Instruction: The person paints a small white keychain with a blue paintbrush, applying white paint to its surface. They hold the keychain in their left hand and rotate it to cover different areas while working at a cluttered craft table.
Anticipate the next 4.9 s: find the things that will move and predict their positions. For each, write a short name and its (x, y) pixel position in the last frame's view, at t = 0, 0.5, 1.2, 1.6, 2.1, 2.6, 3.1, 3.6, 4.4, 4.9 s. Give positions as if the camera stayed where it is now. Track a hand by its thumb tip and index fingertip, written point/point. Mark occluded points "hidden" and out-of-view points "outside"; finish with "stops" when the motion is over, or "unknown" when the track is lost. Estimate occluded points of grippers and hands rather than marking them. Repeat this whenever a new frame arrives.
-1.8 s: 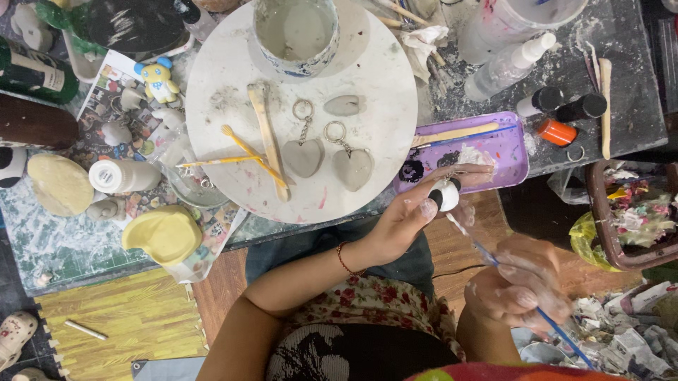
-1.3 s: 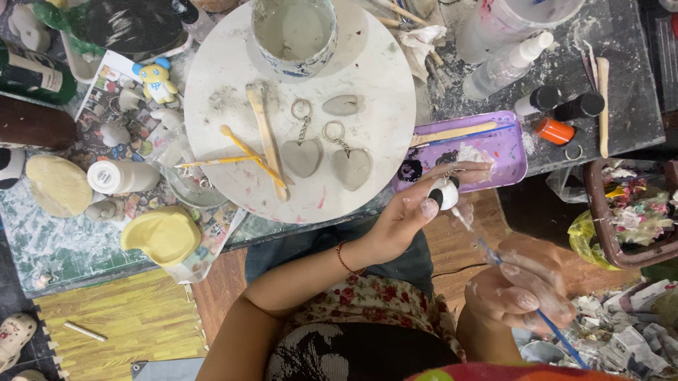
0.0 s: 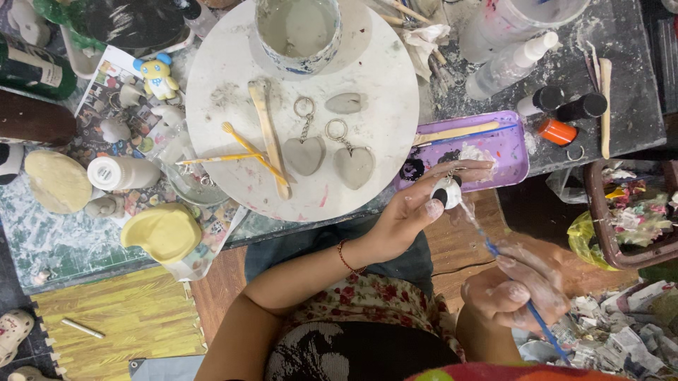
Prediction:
left hand: (444, 207)/(472, 199) (440, 203)/(472, 178) (443, 206)/(474, 198) (443, 205)/(473, 193) (440, 205)/(473, 198) (443, 205)/(477, 186) (442, 204)/(473, 198) (443, 205)/(471, 198) (443, 206)/(466, 217) (443, 202)/(475, 177)
right hand: (530, 278)/(517, 262) (512, 273)/(501, 256) (502, 276)/(495, 259) (504, 283)/(498, 270) (499, 274)/(488, 254) (515, 268)/(497, 253) (527, 296)/(515, 293) (516, 270)/(507, 259) (506, 269)/(494, 254) (506, 266)/(493, 253)

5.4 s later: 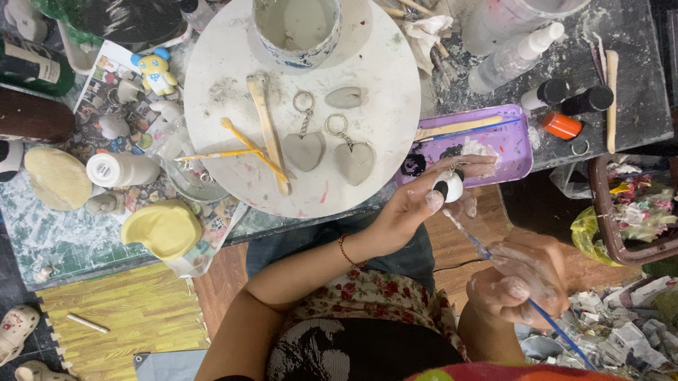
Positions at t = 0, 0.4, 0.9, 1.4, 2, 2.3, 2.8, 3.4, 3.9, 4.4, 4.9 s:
black and white keychain: (448, 187) (447, 193) (448, 205) (450, 205) (451, 204) (449, 206) (440, 211) (434, 207) stops
blue paintbrush: (518, 289) (526, 289) (554, 297) (530, 290) (516, 296) (519, 297) (533, 304) (518, 290) (512, 292) (522, 293) (521, 290)
left hand: (439, 198)/(478, 175) (431, 193)/(470, 166) (429, 210)/(485, 208) (439, 217)/(477, 219) (442, 217)/(482, 205) (433, 214)/(483, 214) (418, 212)/(477, 214) (411, 198)/(476, 216) (408, 199)/(473, 203) (410, 198)/(476, 209) (413, 199)/(481, 209)
right hand: (520, 267)/(500, 252) (540, 288)/(528, 267) (559, 294)/(538, 269) (541, 286)/(524, 271) (530, 309)/(514, 284) (489, 275)/(488, 258) (541, 295)/(523, 271) (507, 285)/(497, 266) (512, 281)/(498, 274) (493, 277)/(499, 267) (513, 281)/(498, 267)

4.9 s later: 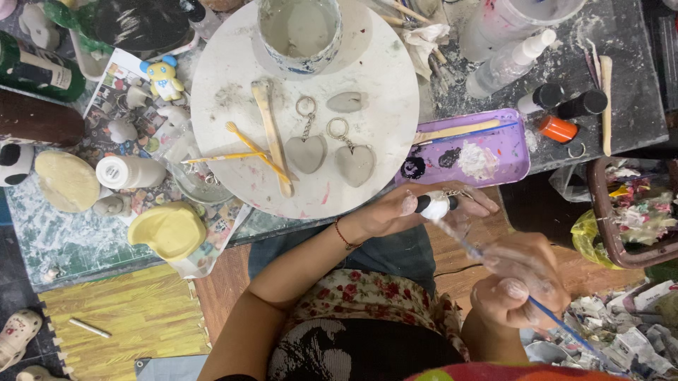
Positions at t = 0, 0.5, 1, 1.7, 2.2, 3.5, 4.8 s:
black and white keychain: (435, 205) (434, 200) (434, 201) (431, 190) (433, 186) (411, 210) (407, 220)
blue paintbrush: (518, 289) (494, 287) (504, 299) (589, 222) (525, 195) (489, 290) (478, 295)
left hand: (411, 199)/(479, 209) (407, 196)/(476, 207) (409, 193)/(473, 209) (417, 200)/(462, 187) (426, 198)/(468, 173) (381, 194)/(450, 230) (379, 211)/(444, 242)
right hand: (511, 280)/(496, 266) (495, 280)/(489, 271) (485, 289)/(476, 272) (584, 204)/(581, 204) (508, 181)/(514, 183) (478, 282)/(489, 276) (466, 293)/(469, 282)

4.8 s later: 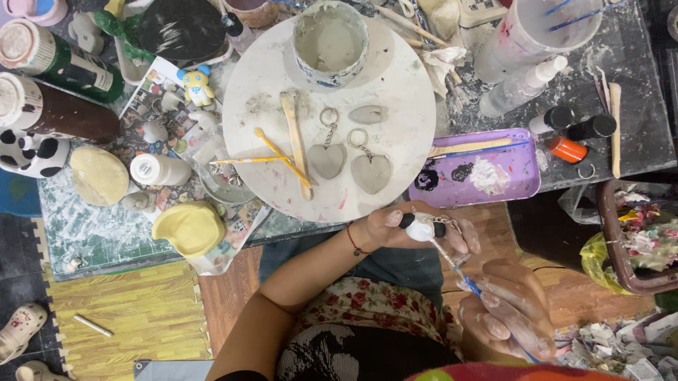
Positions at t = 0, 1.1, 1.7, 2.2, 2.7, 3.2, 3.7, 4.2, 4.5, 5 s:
right hand: (476, 301)/(480, 290) (476, 300)/(481, 288) (477, 299)/(481, 287) (475, 295)/(480, 282) (473, 296)/(477, 282) (473, 296)/(477, 283) (473, 297)/(478, 284) (488, 298)/(495, 282) (490, 287)/(491, 283) (480, 287)/(480, 287)

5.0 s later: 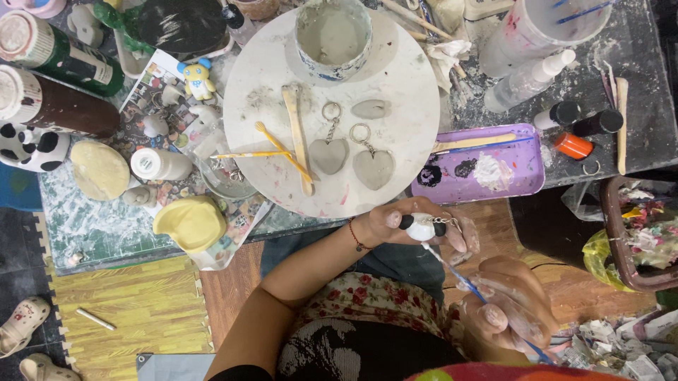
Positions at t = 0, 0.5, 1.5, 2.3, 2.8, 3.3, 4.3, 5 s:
black and white keychain: (422, 226) (429, 211) (436, 197) (438, 195) (437, 193) (439, 190) (441, 191) (435, 195)
blue paintbrush: (487, 304) (476, 293) (503, 286) (500, 286) (480, 281) (484, 282) (491, 283) (491, 285)
left hand: (390, 222)/(452, 247) (399, 199)/(468, 226) (406, 185)/(480, 198) (408, 181)/(482, 189) (407, 181)/(473, 188) (414, 189)/(476, 180) (413, 185)/(477, 189) (408, 179)/(475, 203)
right hand: (481, 285)/(482, 285) (478, 311)/(482, 295) (507, 292)/(496, 273) (490, 268)/(487, 253) (480, 270)/(479, 263) (480, 274)/(477, 260) (480, 272)/(479, 263) (481, 280)/(476, 269)

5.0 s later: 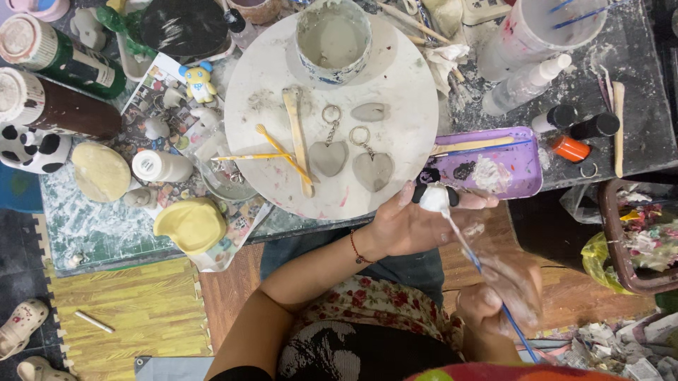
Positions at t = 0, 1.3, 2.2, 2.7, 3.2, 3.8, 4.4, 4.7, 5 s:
black and white keychain: (434, 197) (429, 212) (430, 217) (427, 219) stops
blue paintbrush: (490, 286) (498, 293) (482, 293) (490, 295) (485, 297) (477, 295) (483, 302) (471, 293) (469, 293)
left hand: (408, 181)/(474, 205) (402, 193)/(467, 230) (403, 199)/(464, 238) (402, 201)/(468, 238) (401, 202)/(466, 237) (399, 209)/(462, 244) stops
right hand: (480, 281)/(475, 271) (485, 274)/(476, 260) (481, 278)/(481, 265) (490, 293)/(489, 298) (494, 302)/(487, 291) (481, 292)/(477, 279) (488, 309)/(488, 301) (469, 296)/(475, 289) (464, 290)/(469, 283)

